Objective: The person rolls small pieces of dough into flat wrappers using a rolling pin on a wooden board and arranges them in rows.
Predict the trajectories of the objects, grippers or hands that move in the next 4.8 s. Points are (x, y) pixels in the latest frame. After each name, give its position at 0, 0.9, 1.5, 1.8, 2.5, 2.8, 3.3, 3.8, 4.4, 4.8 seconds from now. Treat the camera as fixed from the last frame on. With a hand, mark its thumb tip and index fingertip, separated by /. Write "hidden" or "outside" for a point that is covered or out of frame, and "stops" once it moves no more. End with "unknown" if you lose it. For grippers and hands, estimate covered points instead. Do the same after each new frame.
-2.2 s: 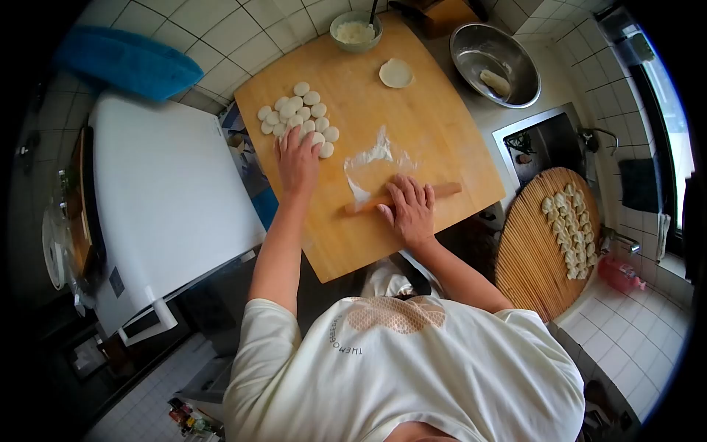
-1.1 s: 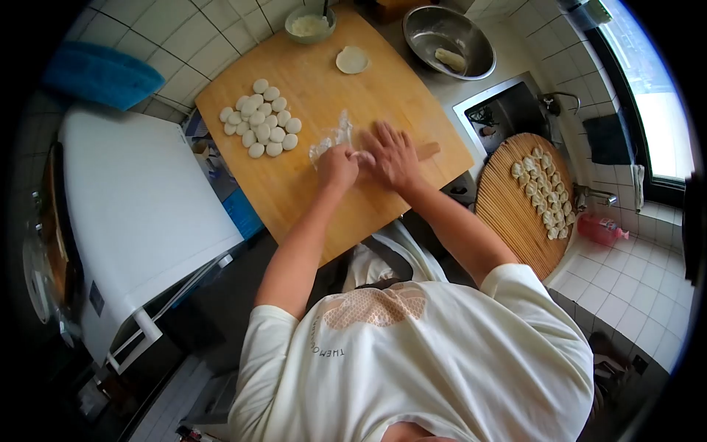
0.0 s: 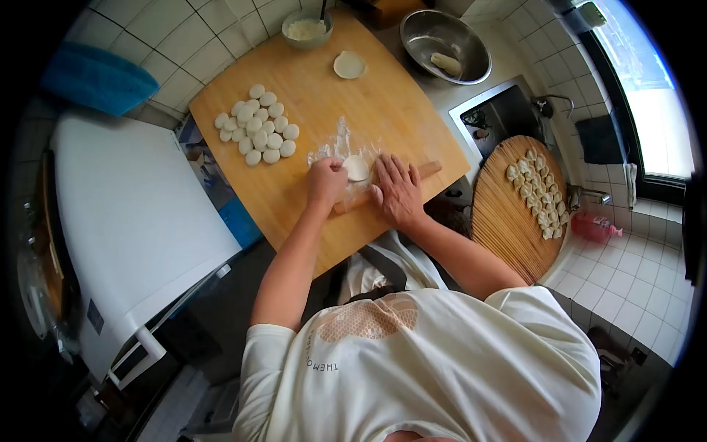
wooden rolling pin: (389, 187) (387, 185) (387, 188) (376, 147) (378, 169) (375, 149) (378, 164) (379, 180) stops
round piece of white dough: (356, 168) (352, 164) (349, 166) (352, 164) (343, 153) (343, 153) (342, 153) (343, 162) (339, 159) (352, 118)
left hand: (345, 167)/(343, 167) (337, 156)/(336, 156) (336, 159)/(337, 161) (343, 141)/(342, 145) (332, 141)/(329, 142) (340, 143)/(336, 145) (334, 153)/(332, 155) (325, 153)/(325, 152) (324, 151)/(322, 149) (346, 116)/(348, 112)
right hand: (370, 182)/(374, 157) (367, 187)/(378, 160) (366, 189)/(374, 164) (346, 118)/(358, 97) (352, 158)/(363, 131) (343, 121)/(356, 98) (348, 152)/(359, 127) (353, 186)/(369, 156) (347, 178)/(362, 148) (353, 194)/(363, 165)

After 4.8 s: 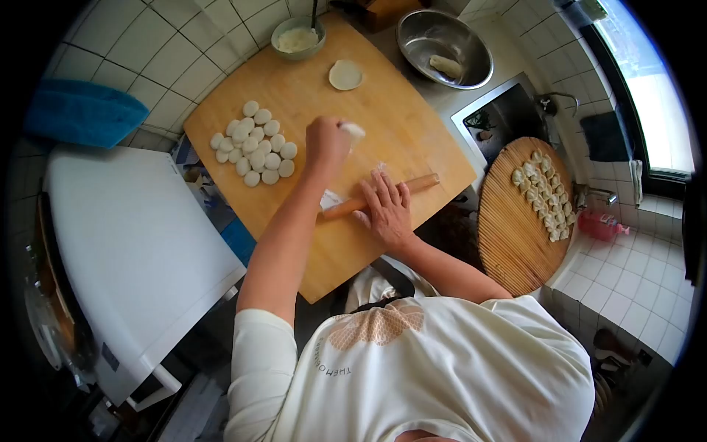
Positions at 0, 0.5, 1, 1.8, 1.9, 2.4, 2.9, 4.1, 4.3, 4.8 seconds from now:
wooden rolling pin: (381, 197) (380, 194) (382, 202) (377, 187) (372, 178) (370, 174) (368, 174) (377, 209) (364, 172) (365, 172)
round piece of white dough: (351, 133) (358, 89) stops
round piece of white dough: (288, 150) (288, 150) (290, 147) (346, 185) hidden hidden hidden (335, 187) (334, 184) (333, 178)
left hand: (345, 131)/(346, 127) (280, 158)/(275, 151) (296, 152)/(291, 138) (343, 191)/(337, 191) (340, 179)/(335, 179) (335, 179)/(332, 181) (333, 173)/(329, 176) (322, 184)/(323, 185) (331, 172)/(327, 171) (330, 173)/(328, 171)
right hand: (356, 212)/(365, 182) (354, 208)/(362, 180) (372, 217)/(364, 202) (350, 181)/(350, 156) (339, 162)/(340, 136) (338, 156)/(343, 131) (333, 154)/(338, 125) (359, 219)/(364, 188) (326, 150)/(334, 123) (327, 148)/(336, 121)

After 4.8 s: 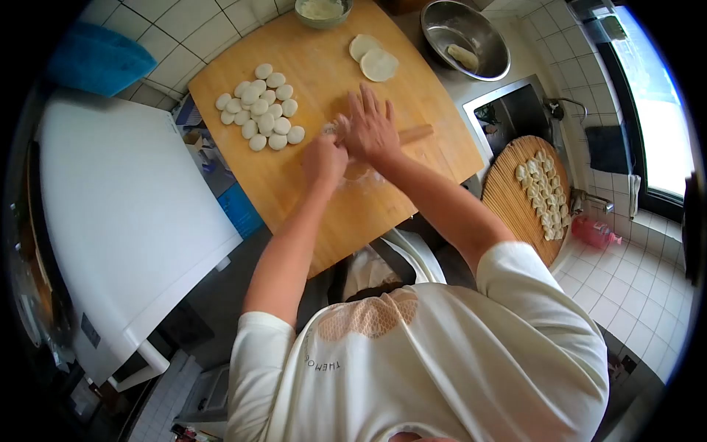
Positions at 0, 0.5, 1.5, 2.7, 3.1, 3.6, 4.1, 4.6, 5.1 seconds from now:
wooden rolling pin: (380, 146) (382, 150) (383, 171) (385, 174) (397, 170) (402, 162) (402, 162) (400, 164) (411, 155)
round piece of white dough: (343, 150) (342, 143) (341, 155) (396, 73) stops
round piece of white dough: (288, 107) (288, 107) (288, 107) (291, 105) (328, 117) (329, 127) (331, 136) (332, 146) (381, 147)
left hand: (341, 145)/(338, 143) (340, 151)/(336, 149) (329, 149)/(328, 146) (293, 110)/(284, 104) (313, 106)/(332, 105) (327, 127)/(353, 106) (325, 140)/(346, 123) (340, 148)/(339, 136) (380, 150)/(370, 150)
right hand: (342, 118)/(354, 93) (346, 133)/(357, 106) (353, 171)/(366, 139) (369, 191)/(365, 170) (382, 186)/(377, 161) (305, 157)/(306, 115) (312, 188)/(308, 144) (398, 172)/(389, 152) (387, 137)/(393, 114)

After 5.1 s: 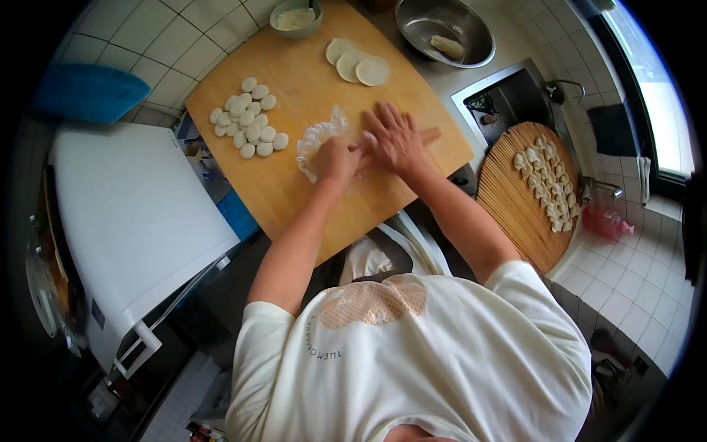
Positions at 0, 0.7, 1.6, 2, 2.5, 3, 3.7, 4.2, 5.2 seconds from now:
wooden rolling pin: (389, 150) (390, 163) (383, 146) (380, 143) (380, 147) (388, 187) (384, 176) (379, 167) (359, 151)
round piece of white dough: (362, 145) (360, 154) hidden hidden hidden (331, 149) (352, 162) (346, 152) (325, 158)
left hand: (361, 148)/(353, 149) (351, 147)/(347, 148) (350, 140)/(347, 142) (351, 139)/(347, 143) (348, 141)/(347, 139) (323, 148)/(321, 150) (342, 149)/(339, 150) (336, 148)/(333, 151) (315, 149)/(314, 150)
right hand: (366, 135)/(371, 112) (375, 154)/(378, 130) (358, 123)/(366, 100) (352, 119)/(361, 96) (353, 121)/(365, 98) (382, 200)/(376, 180) (362, 169)/(368, 141) (351, 153)/(363, 126) (321, 133)/(331, 102)

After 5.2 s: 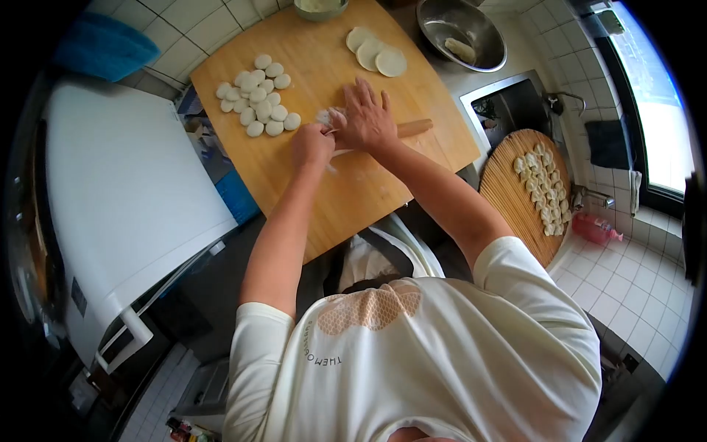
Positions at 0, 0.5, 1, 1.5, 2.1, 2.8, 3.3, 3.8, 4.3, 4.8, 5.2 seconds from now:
wooden rolling pin: (377, 138) (372, 135) (371, 138) (379, 156) (387, 163) (375, 167) stops
round piece of white dough: (336, 144) (336, 142) (327, 134) (336, 143) (410, 78) stops
left hand: (328, 133)/(326, 134) (330, 132)/(327, 134) (327, 139)/(322, 138) (331, 133)/(324, 132) (359, 70)/(346, 64) (314, 89)/(300, 78) (316, 12)/outside (313, 22)/(316, 12) (319, 10)/(322, 6) (323, 143)/(319, 138) (282, 131)/(267, 138)
right hand: (336, 117)/(350, 87) (329, 110)/(341, 84) (330, 120)/(342, 93) (343, 162)/(352, 133) (352, 180)/(356, 157) stops

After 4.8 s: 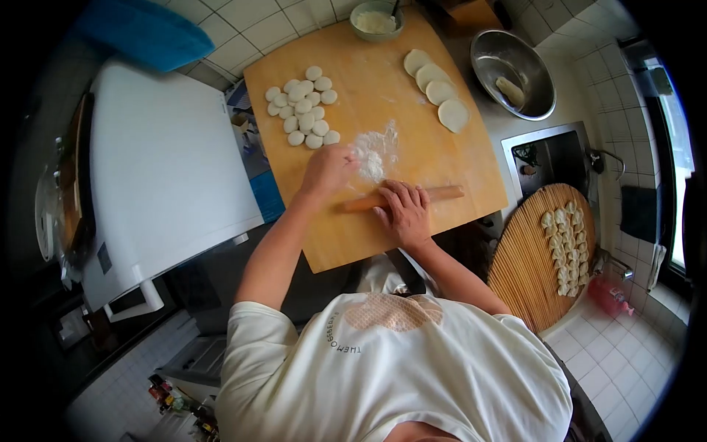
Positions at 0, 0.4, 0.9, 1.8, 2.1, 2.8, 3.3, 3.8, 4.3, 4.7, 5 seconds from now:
wooden rolling pin: (403, 199) (402, 199) (418, 199) (411, 162) (416, 198) (410, 163) (409, 163) (408, 161) (408, 167) (409, 199) (404, 154)
round piece of white dough: (314, 141) (313, 141) (369, 167) (374, 167) (375, 167) hidden hidden hidden hidden (378, 171) (380, 167)
left hand: (357, 166)/(354, 160) (321, 146)/(306, 149) (378, 169)/(372, 160) (375, 157)/(371, 161) (367, 163)/(366, 169) (376, 160)/(372, 163) (372, 159)/(370, 162) (371, 160)/(369, 163) (372, 160)/(371, 160) (365, 169)/(363, 167) (371, 143)/(370, 144)
right hand: (379, 210)/(384, 190) (379, 210)/(383, 189) (401, 209)/(400, 185) (381, 132)/(391, 109) (392, 201)/(403, 172) (381, 144)/(391, 118) (382, 138)/(392, 112) (380, 135)/(392, 111) (380, 147)/(391, 123) (389, 200)/(403, 169) (377, 119)/(391, 97)

